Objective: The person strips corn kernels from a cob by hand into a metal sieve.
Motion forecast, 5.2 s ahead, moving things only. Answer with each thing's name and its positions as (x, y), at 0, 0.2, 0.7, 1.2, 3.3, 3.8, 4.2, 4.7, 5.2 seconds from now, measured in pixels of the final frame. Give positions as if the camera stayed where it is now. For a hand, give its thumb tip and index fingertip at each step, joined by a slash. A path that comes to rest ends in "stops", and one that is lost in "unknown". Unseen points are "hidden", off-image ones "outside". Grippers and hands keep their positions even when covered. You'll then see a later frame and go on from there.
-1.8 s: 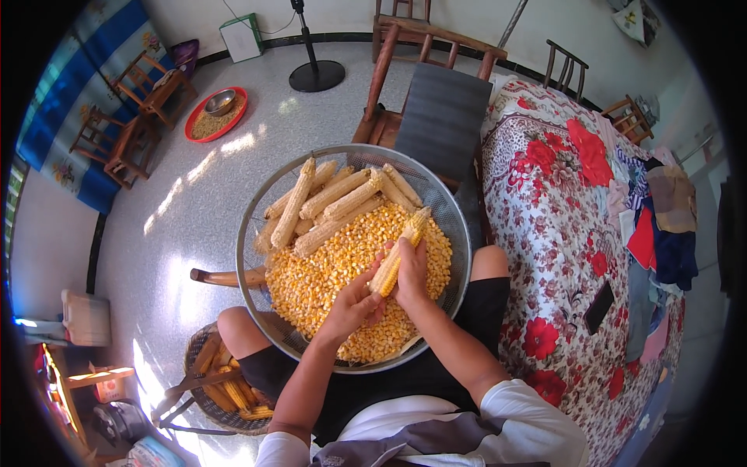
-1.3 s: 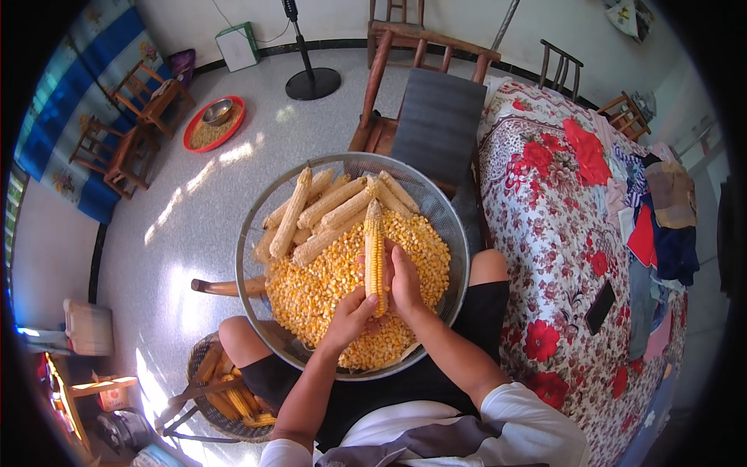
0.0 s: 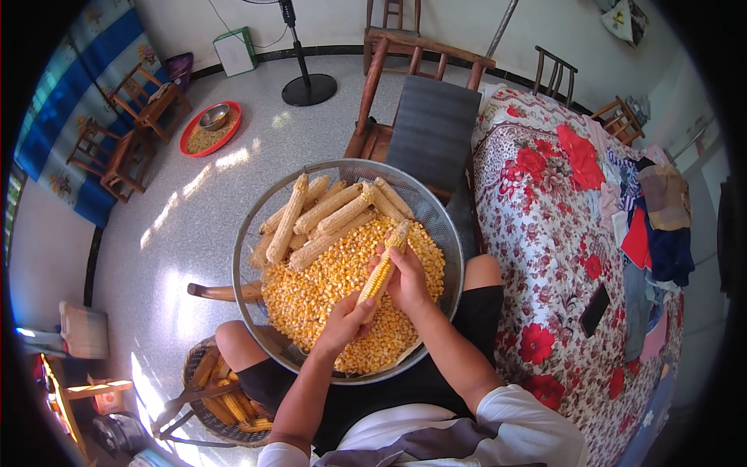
left hand: (371, 297)/(375, 309) (377, 302)/(376, 312) (377, 301)/(377, 310) (382, 305)/(379, 314) (365, 294)/(371, 309) (375, 300)/(371, 294) (374, 298)/(371, 301) (368, 295)/(375, 297) (370, 296)/(377, 296)
right hand: (395, 250)/(389, 240) (392, 249)/(391, 242) (395, 249)/(390, 243) (384, 257)/(387, 246) (366, 278)/(364, 256) (365, 269)/(365, 261) (363, 279)/(365, 262) (367, 276)/(365, 253) (367, 285)/(367, 254)

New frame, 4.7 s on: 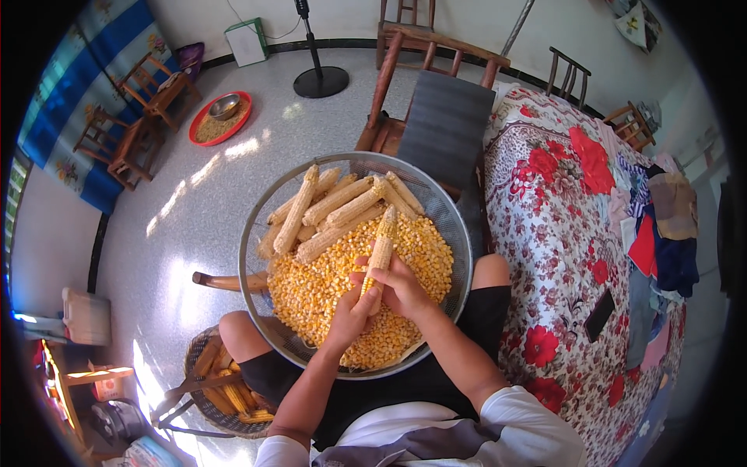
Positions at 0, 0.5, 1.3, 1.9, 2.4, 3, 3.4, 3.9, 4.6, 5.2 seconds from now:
corn cob: (379, 257) (388, 254) (381, 257) (379, 255) (359, 245) (365, 243) (366, 242) (355, 250) (339, 247) (345, 255)
left hand: (375, 290)/(381, 293) (377, 291)/(383, 291) (381, 295)/(365, 270) (380, 293)/(363, 271) (358, 283)/(360, 269) (357, 285)/(358, 266) (356, 285)/(360, 268) (345, 280)/(362, 277) (343, 282)/(359, 283) (337, 279)/(362, 288)
right hand: (375, 271)/(373, 247) (374, 280)/(376, 249) (371, 276)/(369, 256) (376, 261)/(375, 250) (359, 279)/(351, 258) (367, 280)/(356, 252) (366, 281)/(368, 246) (366, 274)/(368, 243) (355, 285)/(355, 254) (364, 276)/(359, 255)

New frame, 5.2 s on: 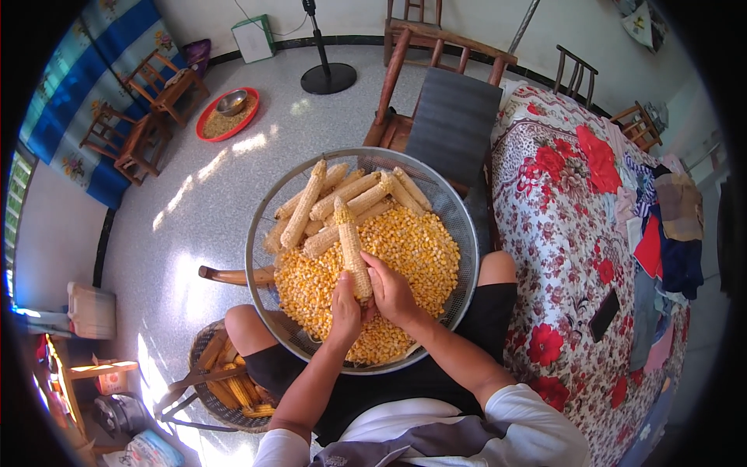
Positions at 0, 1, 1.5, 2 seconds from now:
corn cob: (353, 250) (397, 257) (406, 264) (400, 263)
left hand: (344, 273)/(369, 283) (372, 279)/(387, 294) (386, 294)/(383, 295) (384, 289)/(381, 295)
right hand: (371, 271)/(366, 250) (404, 245)/(393, 235) (396, 251)/(399, 255) (391, 253)/(393, 256)

